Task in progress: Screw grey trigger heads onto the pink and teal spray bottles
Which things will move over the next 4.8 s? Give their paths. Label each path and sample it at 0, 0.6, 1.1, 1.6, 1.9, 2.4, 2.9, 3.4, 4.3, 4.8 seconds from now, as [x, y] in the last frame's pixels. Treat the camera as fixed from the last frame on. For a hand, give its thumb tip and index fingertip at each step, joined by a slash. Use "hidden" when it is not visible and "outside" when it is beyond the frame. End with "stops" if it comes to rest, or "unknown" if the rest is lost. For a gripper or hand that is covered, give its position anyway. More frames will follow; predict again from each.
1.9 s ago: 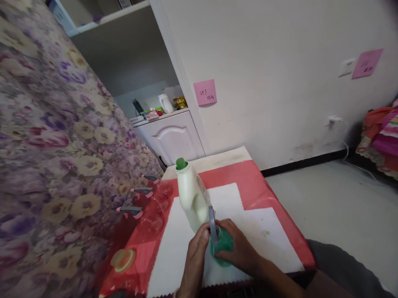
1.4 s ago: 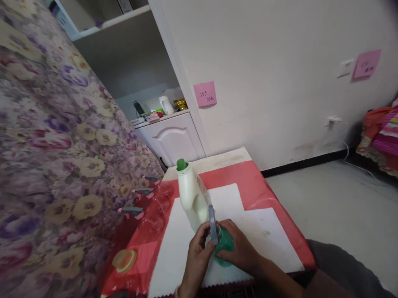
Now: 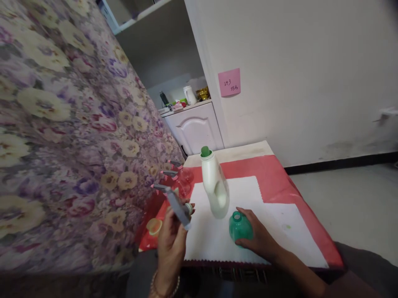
teal spray bottle: [241, 228] [241, 229] [242, 230] [242, 230] [245, 225] [243, 183] [225, 151] [221, 146] [218, 144] [217, 142]
grey trigger head with pale green collar: [179, 209] [204, 220] stops
left hand: [188, 219]/[185, 205] [191, 231]/[199, 219] [196, 230]/[199, 219] [194, 233]/[199, 219] [193, 232]/[199, 219] [193, 231]/[198, 219] [195, 230]/[198, 219] stops
right hand: [240, 242]/[237, 209] [240, 247]/[240, 209] [244, 247]/[242, 214] [242, 248]/[242, 214] [242, 239]/[246, 208] [243, 196]/[244, 171] [232, 161]/[225, 139] [232, 153]/[217, 135] [231, 144]/[213, 133] [230, 143]/[212, 132]

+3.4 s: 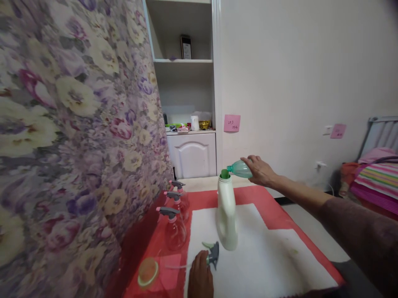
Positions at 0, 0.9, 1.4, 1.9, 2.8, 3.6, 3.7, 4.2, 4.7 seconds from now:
teal spray bottle: [243, 169] [241, 166] [241, 165] [241, 165] [240, 165] [239, 164] [239, 164] [239, 163] [236, 162]
right hand: [253, 176]/[241, 159] [253, 168]/[238, 156] [253, 167]/[237, 156] [253, 165]/[237, 156] [253, 164]/[237, 155] [253, 164]/[236, 155] [253, 163]/[236, 155] [252, 162]/[235, 155] [247, 159]/[232, 155]

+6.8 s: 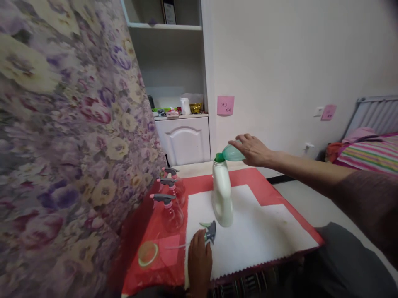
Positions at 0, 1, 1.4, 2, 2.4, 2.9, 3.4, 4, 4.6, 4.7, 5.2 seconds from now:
teal spray bottle: [233, 153] [255, 221] [256, 222] [256, 220] [255, 221] [256, 221] [256, 222] [266, 219] [266, 214] stops
grey trigger head with pale green collar: [211, 231] [210, 229] [215, 231] [245, 188] [249, 186] [256, 198] [256, 198] [252, 199] [253, 198] stops
left hand: [206, 242]/[206, 230] [203, 238]/[206, 229] [209, 241]/[209, 230] [255, 192]/[240, 181] [261, 192]/[245, 181] [263, 203]/[256, 198] [262, 203]/[258, 201] [259, 209]/[251, 201] [255, 199]/[251, 196] [259, 196]/[255, 197] [261, 193]/[259, 198]
right hand: [246, 156]/[230, 144] [257, 235]/[256, 209] [259, 235]/[256, 208] [259, 235]/[256, 207] [259, 236]/[256, 207] [259, 236]/[255, 207] [259, 237]/[254, 208] [259, 213]/[254, 202] [260, 212]/[257, 204] stops

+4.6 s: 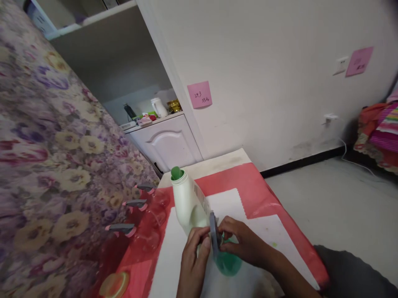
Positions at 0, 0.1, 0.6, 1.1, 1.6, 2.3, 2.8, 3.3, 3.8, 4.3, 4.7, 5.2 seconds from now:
left hand: [210, 240]/[212, 230] [216, 235]/[218, 230] [216, 232]/[220, 233] [219, 234]/[215, 242] [218, 234]/[217, 240] [219, 234]/[218, 237] [218, 234]/[217, 238] [218, 235]/[217, 236] [219, 235]/[217, 239] [215, 245]/[219, 238] [227, 258]/[219, 238] [236, 279]/[224, 241]
right hand: [223, 253]/[217, 242] [223, 253]/[218, 243] [221, 250]/[217, 241] [224, 249]/[221, 237] [222, 247]/[221, 236] [223, 247]/[221, 237] [223, 250]/[220, 234] [223, 251]/[218, 236] [222, 252]/[218, 236] [225, 263]/[219, 241] [229, 279]/[220, 236] [236, 281]/[225, 236]

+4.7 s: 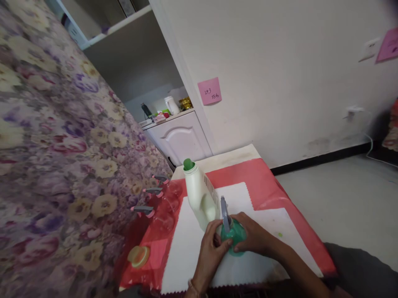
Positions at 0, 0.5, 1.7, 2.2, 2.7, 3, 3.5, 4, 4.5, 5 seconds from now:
teal spray bottle: [233, 237] [234, 242] [167, 253] [157, 252] [155, 251] stops
grey trigger head with pale green collar: [225, 214] [225, 219] [150, 235] [139, 236] [136, 236] stops
left hand: [231, 239]/[226, 222] [239, 257]/[229, 226] [174, 255]/[157, 246] [165, 249]/[146, 252] [164, 248]/[146, 249] [163, 248]/[144, 249] [164, 249]/[138, 253] [173, 273]/[161, 261] [200, 272]/[200, 254] [205, 275]/[205, 257]
right hand: [233, 256]/[226, 221] [239, 258]/[231, 221] [238, 255]/[231, 237] [240, 254]/[231, 238] [241, 254]/[232, 239] [241, 254]/[232, 240] [242, 256]/[232, 242] [240, 254]/[232, 244] [238, 267]/[226, 258] [240, 296]/[221, 268]

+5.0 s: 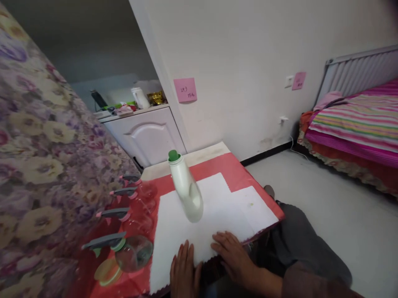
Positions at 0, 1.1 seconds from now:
left hand: [195, 262]/[194, 245] [201, 268]/[208, 260]

